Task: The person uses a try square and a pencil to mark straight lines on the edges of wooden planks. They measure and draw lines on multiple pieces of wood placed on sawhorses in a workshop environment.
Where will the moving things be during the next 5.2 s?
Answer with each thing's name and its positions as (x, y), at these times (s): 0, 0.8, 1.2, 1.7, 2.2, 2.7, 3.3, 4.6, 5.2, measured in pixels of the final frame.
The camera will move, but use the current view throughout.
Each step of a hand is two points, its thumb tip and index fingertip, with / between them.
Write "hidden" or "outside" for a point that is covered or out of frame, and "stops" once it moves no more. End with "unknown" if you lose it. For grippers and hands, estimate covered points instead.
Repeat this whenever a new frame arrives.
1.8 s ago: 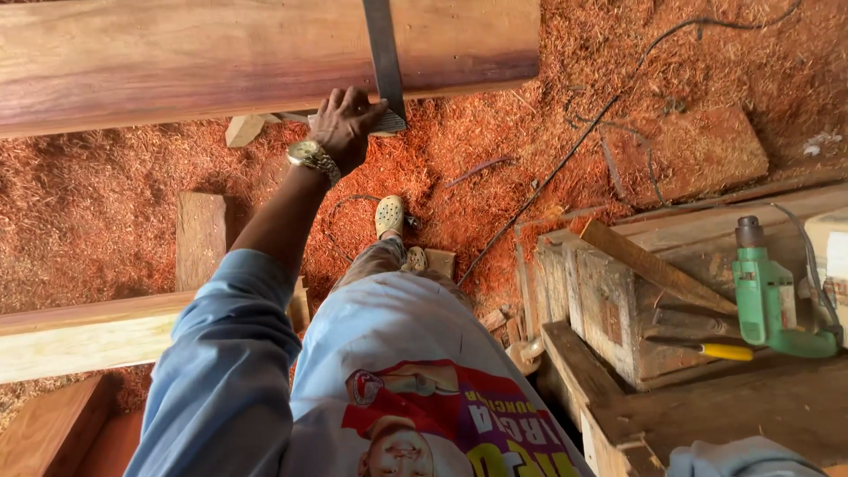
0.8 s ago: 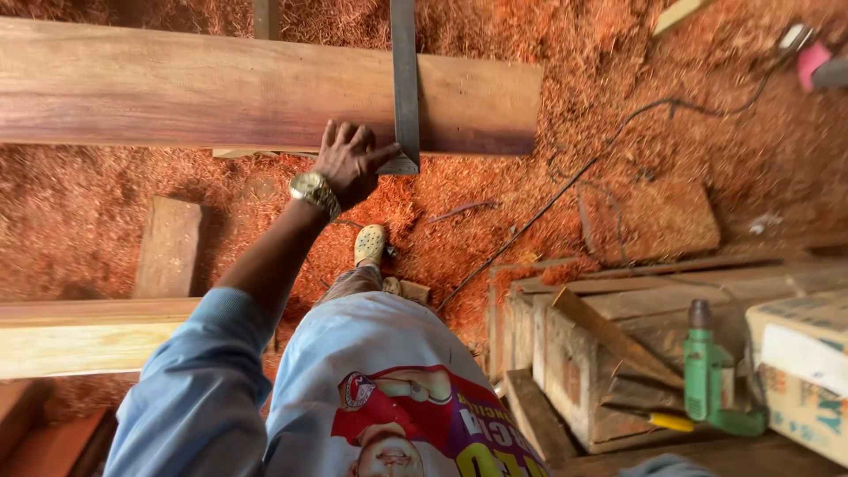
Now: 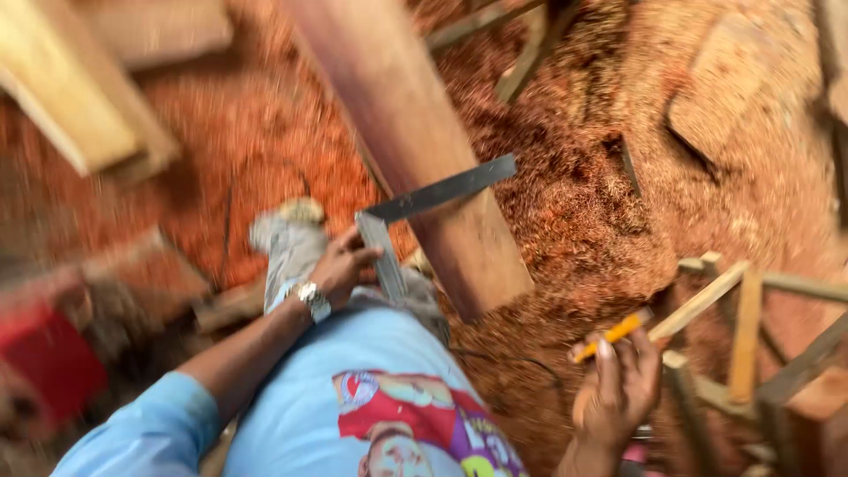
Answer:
metal try square: (411, 204) (447, 234) (442, 234) (446, 230) (446, 229) (446, 230) (447, 230) (444, 232) (449, 228)
yellow pencil: (610, 337) (559, 228) (543, 210) (534, 211) (527, 203) (527, 187) (526, 175) (516, 174) (551, 177)
left hand: (378, 254)/(381, 231) (425, 261)/(428, 259) (420, 259)/(420, 254) stops
right hand: (609, 348)/(628, 330) (555, 235)/(550, 221) (541, 217)/(533, 210) (526, 222)/(520, 213) (519, 214)/(513, 209) (515, 200)/(510, 192) (512, 186)/(510, 177) (502, 184)/(497, 178) (539, 185)/(532, 183)

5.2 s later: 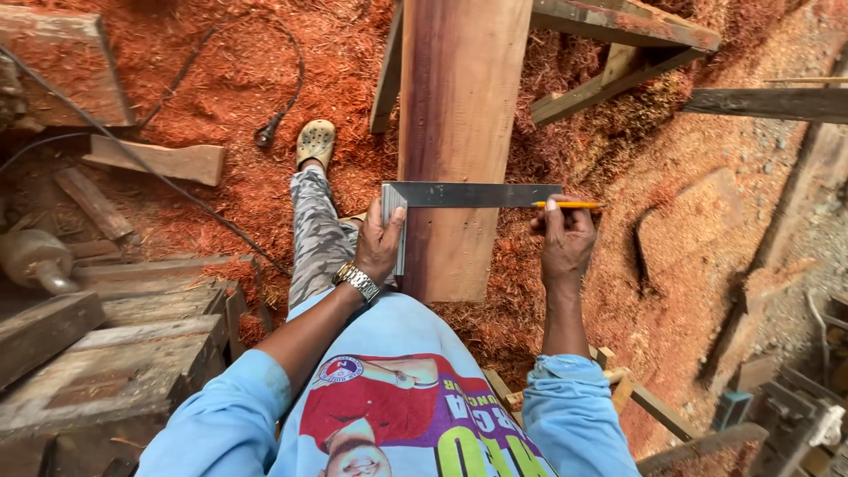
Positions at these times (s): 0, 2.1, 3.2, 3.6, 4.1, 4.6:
metal try square: (444, 195) (458, 170) (466, 189) (448, 180) (498, 196) (441, 219)
yellow pencil: (570, 204) (323, 269) (289, 212) (301, 233) (316, 261) (332, 289)
left hand: (401, 207)/(398, 206) (376, 125)/(411, 135) (401, 156)/(428, 167) (383, 128)/(416, 154) (442, 140)/(475, 165) (372, 196)/(408, 204)
right hand: (553, 205)/(548, 199) (316, 251)/(329, 250) (297, 191)/(313, 194) (303, 189)/(310, 182) (324, 282)/(332, 273) (325, 261)/(332, 253)

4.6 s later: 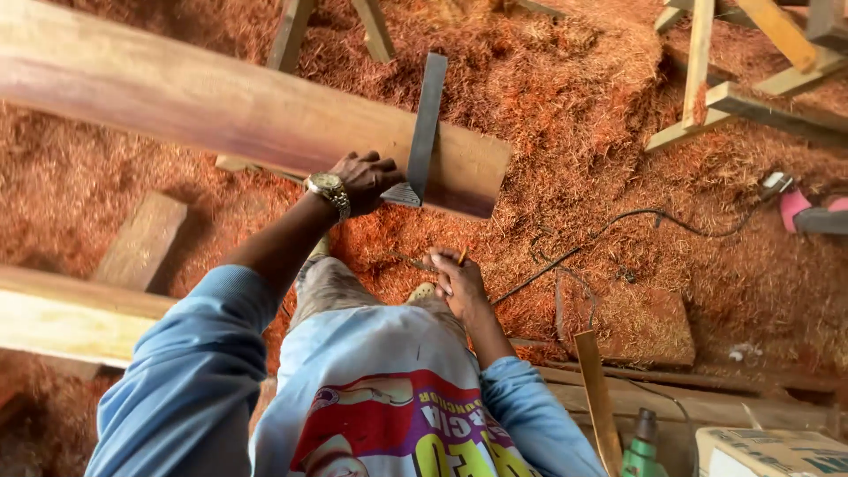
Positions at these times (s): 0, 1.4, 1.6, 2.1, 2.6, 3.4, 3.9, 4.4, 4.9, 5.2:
metal try square: (421, 152) (434, 167) (434, 167) (437, 165) (434, 167) (435, 166) (435, 166) (436, 164) (436, 163) (436, 156)
yellow pencil: (462, 257) (445, 232) (445, 231) (446, 230) (473, 252) (448, 232) (525, 233) (631, 235) (492, 188) (465, 158)
left hand: (391, 206)/(404, 179) (397, 220)/(426, 196) stops
right hand: (437, 256)/(433, 250) (422, 225)/(423, 214) (422, 223)/(424, 216) (425, 222)/(424, 216) (452, 240)/(452, 224) (427, 221)/(425, 212) (438, 221)/(434, 217) (667, 235)/(636, 217) (497, 191)/(493, 179) (461, 158)/(462, 140)

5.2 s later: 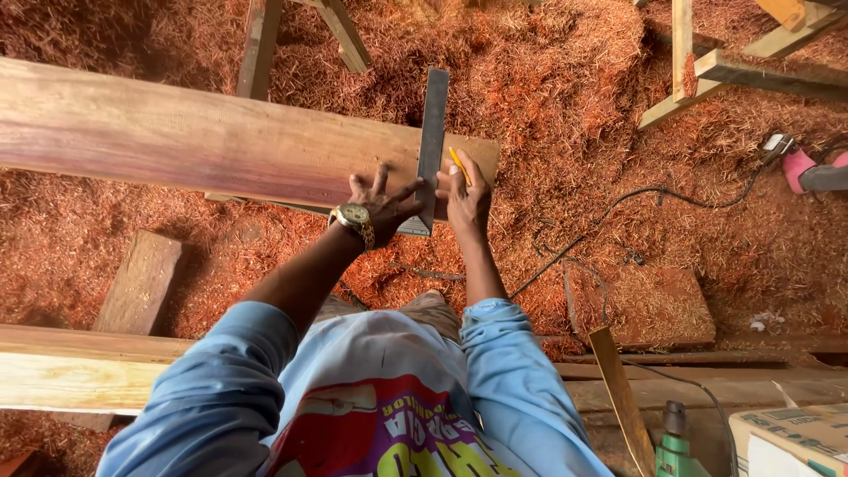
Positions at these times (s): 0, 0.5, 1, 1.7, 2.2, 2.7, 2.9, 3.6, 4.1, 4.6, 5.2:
metal try square: (429, 166) (427, 158) (426, 156) (431, 166) (419, 119) (419, 126) (422, 113) (426, 114) (430, 115) (432, 111) (431, 117)
yellow pencil: (460, 164) (451, 153) (450, 152) (565, 162) (579, 246) (574, 213) (561, 199) (547, 183) (542, 188) (539, 187) (540, 167)
left hand: (397, 225)/(429, 208) (399, 228)/(425, 206) (401, 223)/(420, 207) (394, 220)/(416, 201) (388, 129)/(420, 114) (398, 147)/(406, 132) (402, 132)/(423, 121) (404, 131)/(426, 128) (407, 134)/(433, 129) (409, 129)/(433, 124) (401, 137)/(431, 130)
right hand: (456, 165)/(455, 146) (445, 151)/(448, 134) (446, 154)/(447, 133) (572, 166)/(563, 152) (577, 242)/(570, 233) (568, 209)/(567, 204) (556, 194)/(555, 192) (543, 177)/(540, 180) (539, 182)/(536, 186) (535, 180)/(533, 186) (539, 161)/(533, 166)

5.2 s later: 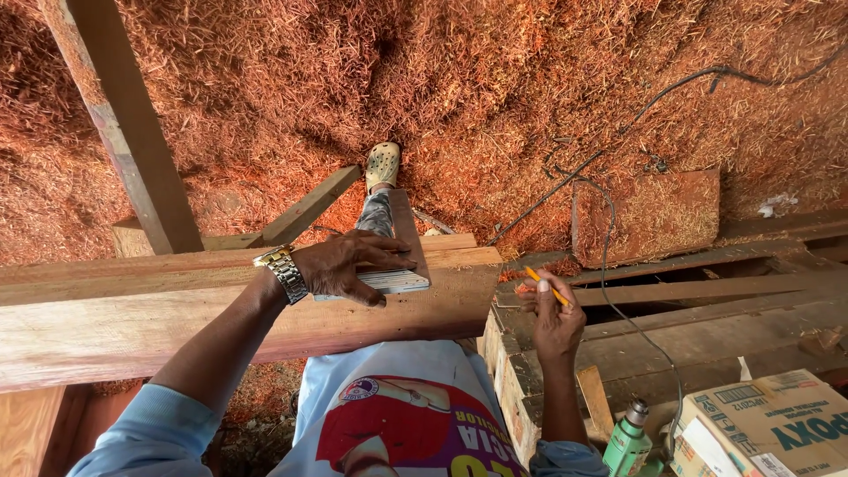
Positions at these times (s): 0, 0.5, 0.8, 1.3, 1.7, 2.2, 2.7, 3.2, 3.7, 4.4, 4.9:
metal try square: (411, 248) (412, 245) (410, 245) (409, 245) (408, 245) (342, 246) (328, 259) (327, 255) stops
yellow pencil: (547, 286) (453, 226) (438, 223) (454, 240) (433, 222) (524, 231) (495, 236) (482, 235) (481, 234) (414, 221) (385, 233)
left hand: (378, 309)/(413, 266) (380, 307)/(412, 263) (379, 308)/(411, 266) (379, 307)/(411, 263) (380, 308)/(410, 261) (306, 289)/(340, 250) (296, 321)/(329, 278) stops
right hand: (546, 283)/(539, 271) (455, 220)/(452, 222) (430, 219)/(434, 225) (441, 237)/(445, 254) (430, 225)/(431, 223) (528, 219)/(512, 231) (491, 224)/(483, 238) (475, 224)/(470, 236) (474, 223)/(470, 236) (405, 217)/(406, 222) (376, 232)/(375, 230)

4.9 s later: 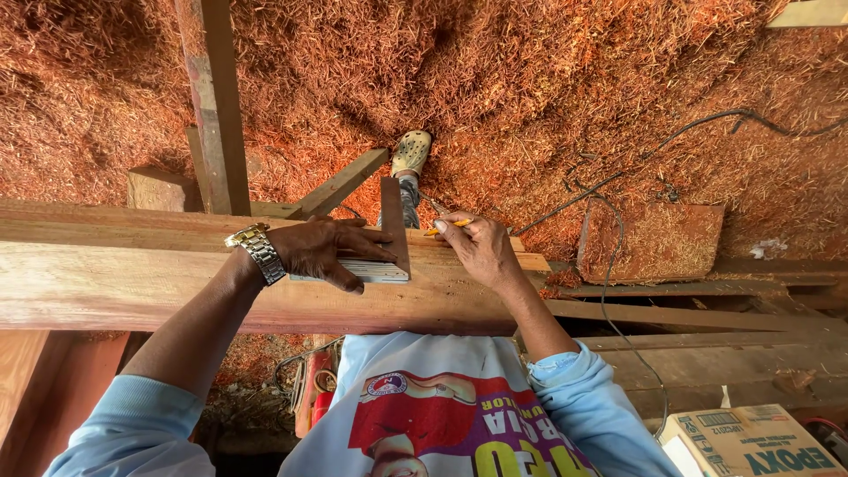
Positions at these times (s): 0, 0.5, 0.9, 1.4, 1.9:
yellow pencil: (449, 227) (447, 226) (427, 218) (419, 222) (427, 210)
right hand: (443, 225)/(438, 223) (440, 225)/(440, 224) (421, 219)/(421, 218) (405, 226)/(411, 229) (421, 209)/(421, 212)

